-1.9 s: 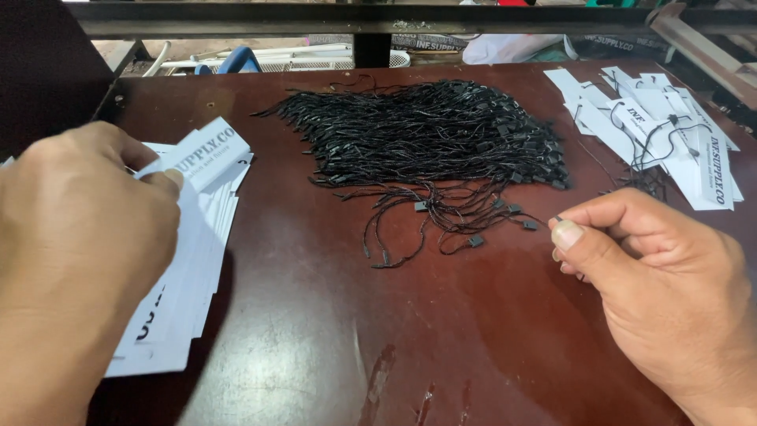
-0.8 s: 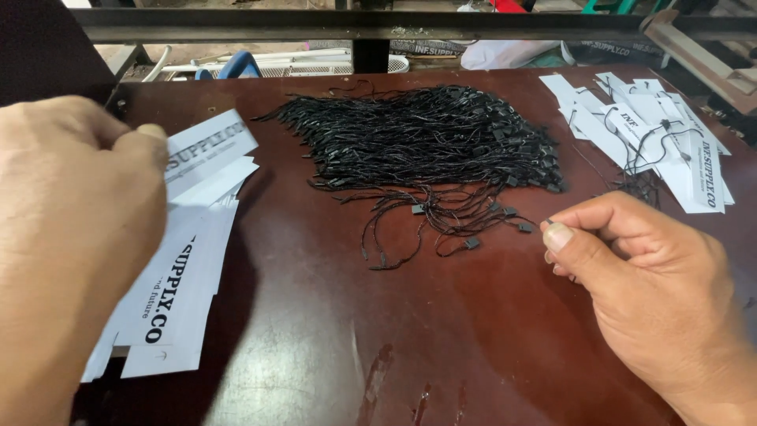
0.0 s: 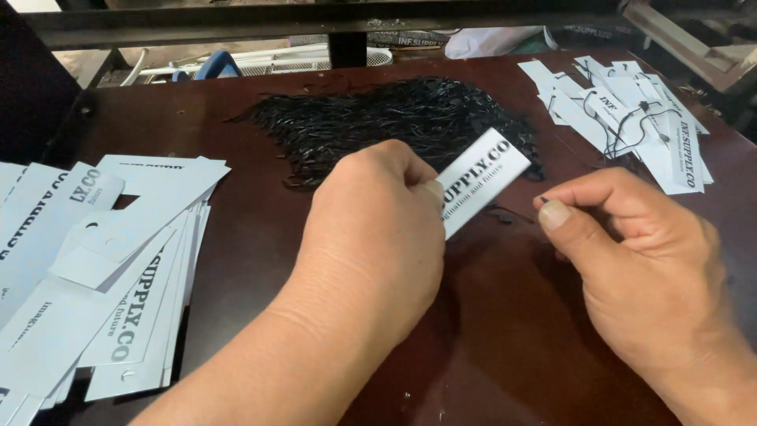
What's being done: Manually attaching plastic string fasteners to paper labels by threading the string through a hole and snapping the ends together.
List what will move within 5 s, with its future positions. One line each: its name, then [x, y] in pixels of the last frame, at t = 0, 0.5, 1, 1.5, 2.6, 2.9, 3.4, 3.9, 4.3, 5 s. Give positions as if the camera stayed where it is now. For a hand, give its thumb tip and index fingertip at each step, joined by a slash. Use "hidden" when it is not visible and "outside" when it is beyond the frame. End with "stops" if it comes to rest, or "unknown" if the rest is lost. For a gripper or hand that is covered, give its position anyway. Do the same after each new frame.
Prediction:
white printed paper label: [471, 183] [513, 216] [488, 194] [528, 281] [540, 286] [538, 287] [596, 305] [587, 314] [568, 245] [652, 196]
black string fastener: [543, 201] [548, 217] [553, 219] [538, 212] hidden hidden hidden hidden [550, 200] [646, 176]
left hand: [420, 189]/[440, 212] [487, 181]/[495, 176] [471, 175]/[480, 190] [535, 240]/[542, 235] [543, 234]/[549, 226] [537, 234]/[544, 225] [529, 233]/[533, 240] [506, 223]/[503, 247] [518, 211]/[515, 214] [525, 280]/[521, 269]
right hand: [549, 209]/[547, 212] [553, 226]/[550, 229] [558, 228]/[548, 222] [546, 219]/[546, 220] [548, 212]/[553, 215] [548, 223]/[541, 229] [546, 222]/[527, 231] [551, 250]/[519, 243] [571, 203]/[555, 209] [669, 177]/[690, 156]

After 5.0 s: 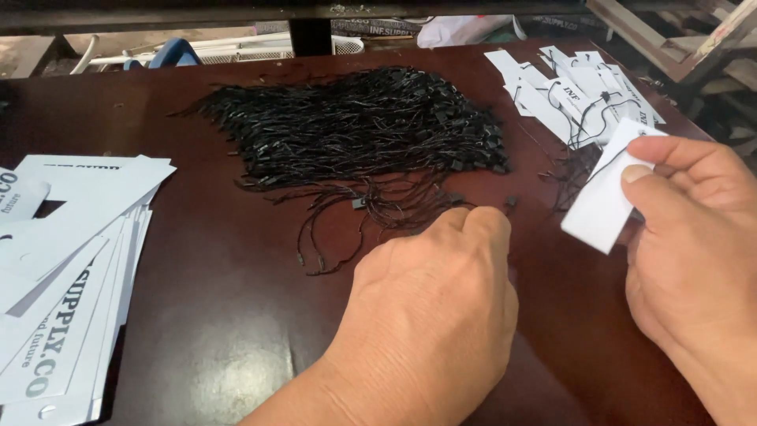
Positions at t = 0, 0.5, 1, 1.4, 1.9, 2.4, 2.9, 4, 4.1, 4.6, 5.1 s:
white printed paper label: [610, 187] [636, 150] [689, 67] [668, 97] [628, 152] stops
black string fastener: [604, 167] [625, 131] [675, 45] hidden hidden hidden hidden hidden hidden hidden hidden
black string fastener: hidden hidden hidden hidden hidden hidden [491, 240] [516, 185] [532, 180] [557, 210] [468, 208]
left hand: [488, 277]/[484, 266] [489, 314]/[501, 280] [494, 285]/[483, 284] [462, 223]/[459, 244] [307, 129]/[321, 151] [347, 152]/[350, 174] [471, 268]/[464, 273] [425, 181]/[425, 190] [392, 170]/[399, 182] [398, 184]/[418, 179] [467, 231]/[483, 193]
right hand: [626, 168]/[645, 147] [655, 166]/[681, 129] [721, 43]/outside [618, 150]/[617, 121] [543, 216]/[523, 198] [509, 235]/[487, 201] [504, 235]/[506, 242] [602, 200]/[591, 194] [612, 194]/[601, 187] [602, 217]/[578, 208] [480, 264]/[469, 233]

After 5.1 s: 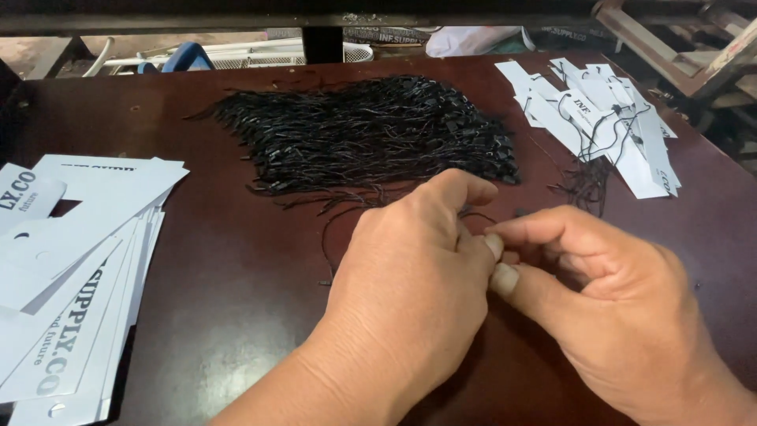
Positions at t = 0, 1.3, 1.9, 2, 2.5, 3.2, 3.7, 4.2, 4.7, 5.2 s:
white printed paper label: [112, 212] [136, 158] [347, 189] [377, 198] [478, 203] [466, 229] [506, 202] [512, 203] [526, 216] [517, 240]
black string fastener: [481, 218] [480, 256] [481, 256] [482, 255] [512, 234] [513, 238] hidden hidden hidden hidden
left hand: [481, 241]/[497, 203] [162, 174]/[99, 172] [371, 200]/[328, 185] [396, 208]/[355, 200] [461, 128]/[471, 204] [457, 243]/[428, 173] [476, 232]/[517, 230] [481, 205]/[526, 185] [495, 228]/[528, 210] [484, 261]/[509, 249]
right hand: [492, 274]/[482, 243] [494, 266]/[496, 281] [493, 265]/[495, 278] [494, 263]/[496, 278] [519, 240]/[521, 244] [518, 245]/[512, 252] [521, 206]/[515, 223] [535, 174]/[532, 190] [555, 183]/[546, 197] [547, 181]/[542, 199]

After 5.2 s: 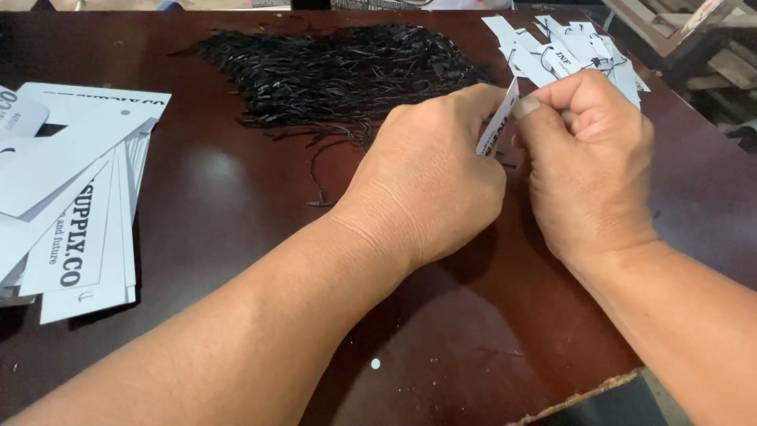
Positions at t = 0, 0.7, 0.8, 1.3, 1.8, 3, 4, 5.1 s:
white printed paper label: [497, 124] [438, 93] [439, 106] [439, 145] [467, 159] [616, 102] [604, 80] [604, 80]
white printed paper label: [76, 156] [76, 156] [76, 156] [76, 156] [76, 156] [76, 156] [76, 156] [122, 131]
left hand: [467, 169]/[491, 161] [501, 114]/[511, 130] [499, 118]/[512, 132] [493, 115]/[508, 127] [470, 130]/[503, 135] [453, 113]/[448, 121] [398, 87]/[418, 106] [122, 128]/[89, 149]
right hand: [528, 107]/[523, 124] [516, 129]/[514, 135] [516, 134]/[514, 133] [500, 135]/[503, 152] [503, 146]/[503, 167] [637, 72]/[645, 70] [593, 29]/outside [569, 110]/[559, 95]

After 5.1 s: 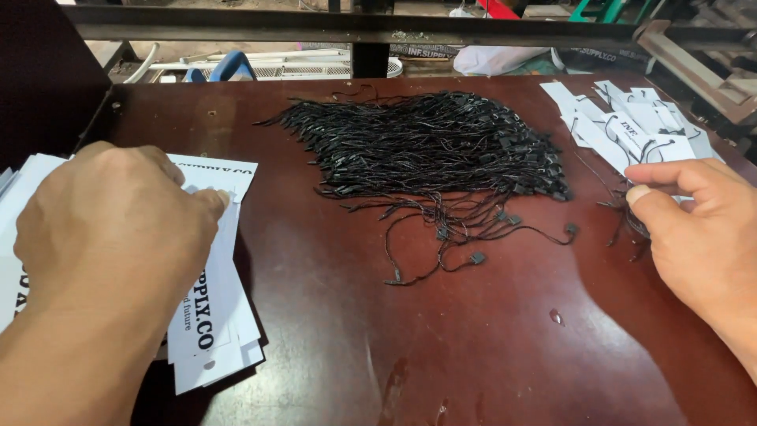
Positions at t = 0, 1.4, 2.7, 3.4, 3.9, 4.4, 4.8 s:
white printed paper label: [213, 204] [261, 155] [434, 203] [425, 213] [445, 207] [440, 208] [439, 209]
black string fastener: [541, 234] [541, 234] [541, 234] [517, 268] [520, 261] [520, 261] [511, 256]
left hand: [214, 201]/[182, 218] [227, 119]/[212, 100] [420, 152]/[419, 174] [418, 176]/[416, 169] [415, 168]/[404, 171] [414, 174]/[403, 175] [413, 175]/[398, 177]
right hand: [641, 191]/[628, 174] [548, 248]/[555, 265] [561, 248]/[553, 246] [551, 248]/[556, 262] [585, 237]/[564, 216] [557, 251]/[534, 233] [552, 245]/[555, 258]

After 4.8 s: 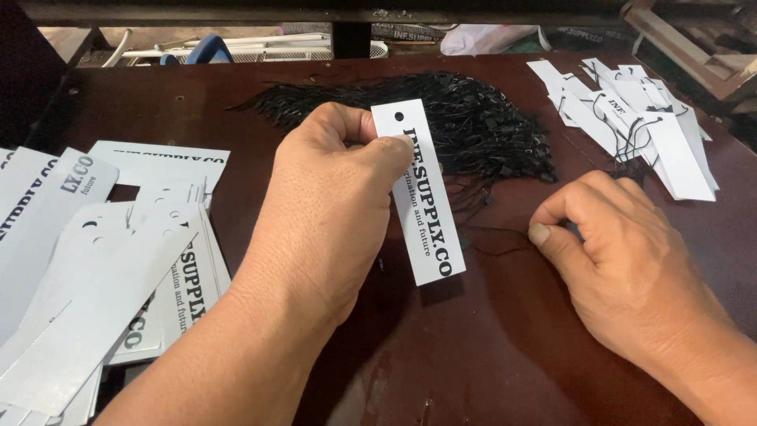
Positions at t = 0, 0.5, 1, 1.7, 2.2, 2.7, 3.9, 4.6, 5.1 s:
white printed paper label: [419, 193] [421, 189] [415, 190] [422, 193] [419, 194] [438, 241] [455, 178] [462, 181] [453, 179]
black string fastener: [499, 241] [508, 246] [508, 246] [508, 246] [508, 248] [582, 157] [503, 225] [502, 234] [506, 217]
left hand: [393, 157]/[376, 161] [396, 152]/[379, 156] [392, 152]/[369, 158] [400, 151]/[383, 159] [399, 138]/[386, 160] [477, 209]/[503, 167] [494, 200]/[499, 179] [504, 211]/[497, 189] [495, 204]/[476, 202]
right hand: [542, 229]/[545, 242] [621, 205]/[600, 186] [550, 248]/[530, 209] [559, 241]/[547, 238] [559, 240]/[560, 254] [591, 149]/[601, 148] [495, 248]/[479, 240] [502, 245]/[492, 220] [526, 216]/[521, 220]

